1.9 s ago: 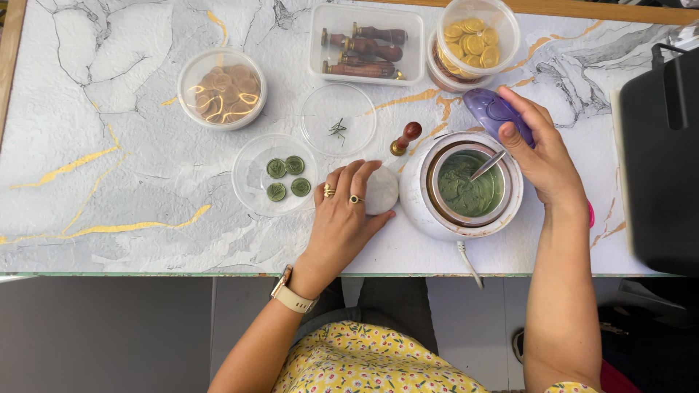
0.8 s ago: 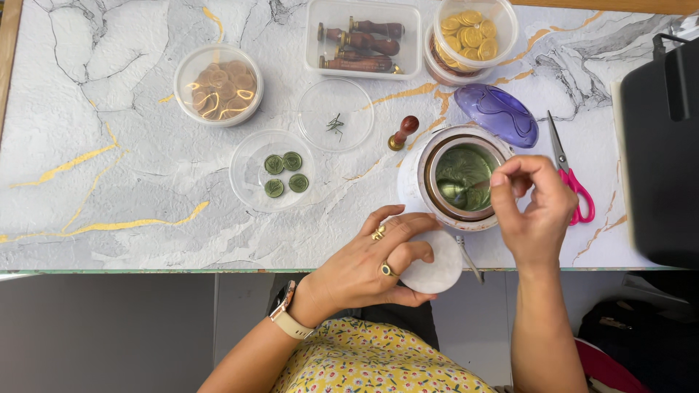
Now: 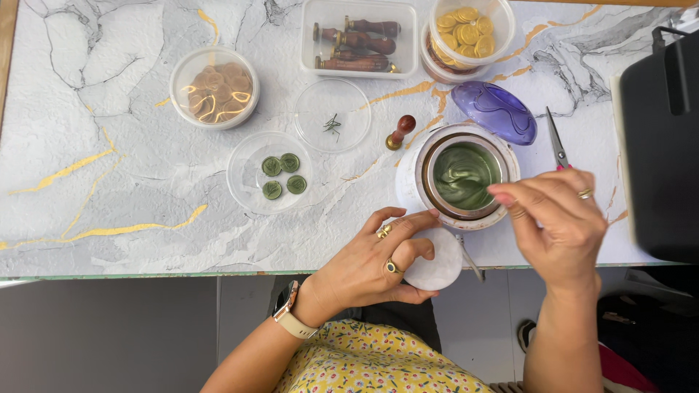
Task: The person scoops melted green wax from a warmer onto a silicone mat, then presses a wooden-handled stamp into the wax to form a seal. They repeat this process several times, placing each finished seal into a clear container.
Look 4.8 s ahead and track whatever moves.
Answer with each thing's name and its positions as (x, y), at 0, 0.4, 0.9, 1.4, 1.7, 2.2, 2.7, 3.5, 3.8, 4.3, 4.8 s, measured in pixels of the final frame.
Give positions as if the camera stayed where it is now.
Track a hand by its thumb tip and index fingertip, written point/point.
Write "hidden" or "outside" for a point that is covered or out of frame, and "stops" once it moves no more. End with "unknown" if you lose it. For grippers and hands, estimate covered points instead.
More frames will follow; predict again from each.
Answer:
round white silicone mat: (429, 259) (430, 258) (431, 257) (432, 256) (431, 257) (424, 246) (411, 173) (416, 167) (415, 169) (418, 166) (436, 171)
metal spoon: (484, 191) (479, 196) (492, 175) (486, 176) (477, 189) (520, 168) (566, 161) (513, 173) (503, 163) (520, 170) (545, 168)
left hand: (438, 292)/(423, 252) (436, 290)/(416, 252) (436, 291)/(418, 248) (438, 290)/(417, 247) (436, 289)/(418, 249) (438, 284)/(401, 243) (432, 209)/(402, 172) (442, 205)/(402, 168) (440, 206)/(401, 173) (440, 202)/(413, 163) (454, 209)/(435, 161)
right hand: (497, 191)/(487, 191) (493, 194)/(483, 193) (527, 163)/(510, 171) (505, 172)/(498, 172) (492, 198)/(487, 195) (553, 169)/(542, 168) (650, 176)/(610, 169) (566, 173)/(542, 170) (538, 155)/(519, 161) (564, 170)/(544, 166) (610, 179)/(579, 170)

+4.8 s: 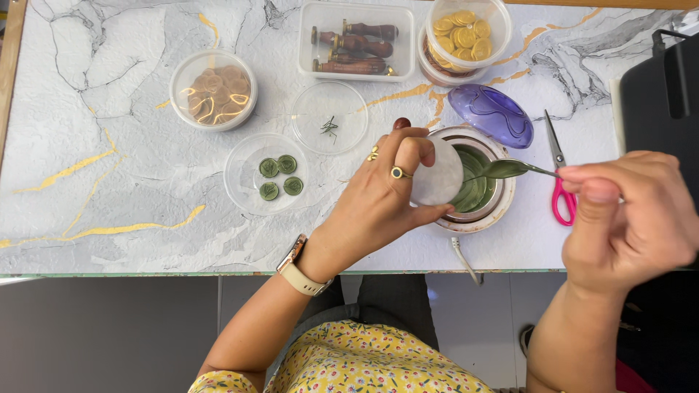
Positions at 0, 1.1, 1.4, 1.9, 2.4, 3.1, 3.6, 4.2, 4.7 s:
round white silicone mat: (427, 171) (446, 186) (446, 188) (443, 188) (448, 194) (445, 196) (444, 198) (447, 203) (445, 203)
metal spoon: (534, 169) (509, 190) (501, 185) (503, 200) (513, 190) (489, 207) (508, 208) (500, 194) (483, 199)
left hand: (446, 209)/(426, 161) (465, 228)/(434, 180) (466, 230)/(435, 180) (464, 230)/(434, 180) (467, 235)/(436, 186) (465, 238)/(433, 189) (464, 240)/(432, 194) (464, 245)/(434, 198) (464, 246)/(434, 199)
right hand: (596, 180)/(568, 171) (559, 211)/(537, 201) (549, 202)/(530, 193) (549, 226)/(532, 212) (557, 203)/(538, 194) (533, 225)/(517, 211) (553, 223)/(536, 213) (540, 200)/(525, 193) (518, 203)/(503, 197)

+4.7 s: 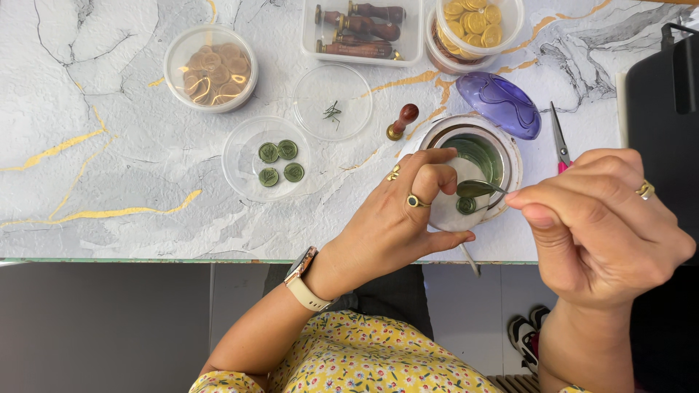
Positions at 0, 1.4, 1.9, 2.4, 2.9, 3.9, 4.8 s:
round white silicone mat: (453, 194) (455, 198) (452, 199) (452, 200) (450, 200) (450, 196) (387, 179)
metal spoon: (497, 190) (515, 197) (507, 205) (517, 201) (502, 203) (508, 208) (490, 163)
left hand: (470, 238)/(443, 189) (471, 241)/(445, 196) (467, 241)/(440, 194) (470, 243)/(444, 195) (467, 242)/(440, 196) (468, 237)/(437, 192) (413, 220)/(361, 183)
right hand: (535, 195)/(517, 189) (562, 204)/(543, 201) (554, 222)/(537, 207) (562, 211)/(545, 203) (550, 221)/(534, 212) (554, 231)/(539, 220) (561, 91)/(563, 85)

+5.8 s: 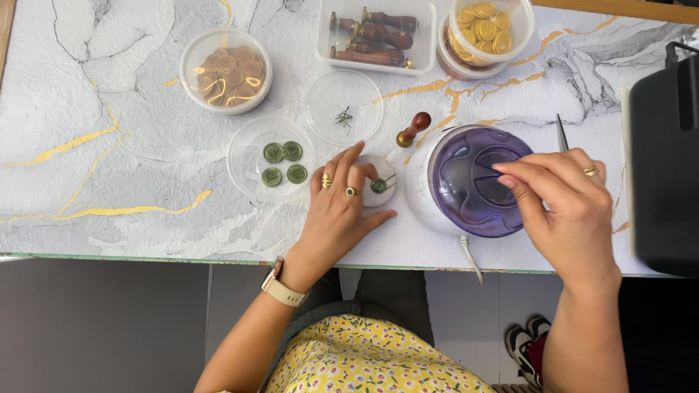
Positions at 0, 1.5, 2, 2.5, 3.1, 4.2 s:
wooden-handled brass stamp: (413, 129) (413, 129) (413, 129) (413, 129) (409, 137) (385, 181)
left hand: (390, 214)/(372, 180) (459, 229)/(454, 163) (459, 231)/(448, 157) (451, 237)/(431, 160) (387, 216)/(364, 148) (383, 211)/(360, 150)
right hand: (506, 172)/(497, 168) (506, 168)/(498, 164) (475, 185)/(489, 157) (439, 199)/(493, 143) (413, 141)/(410, 130) (387, 183)/(383, 171)

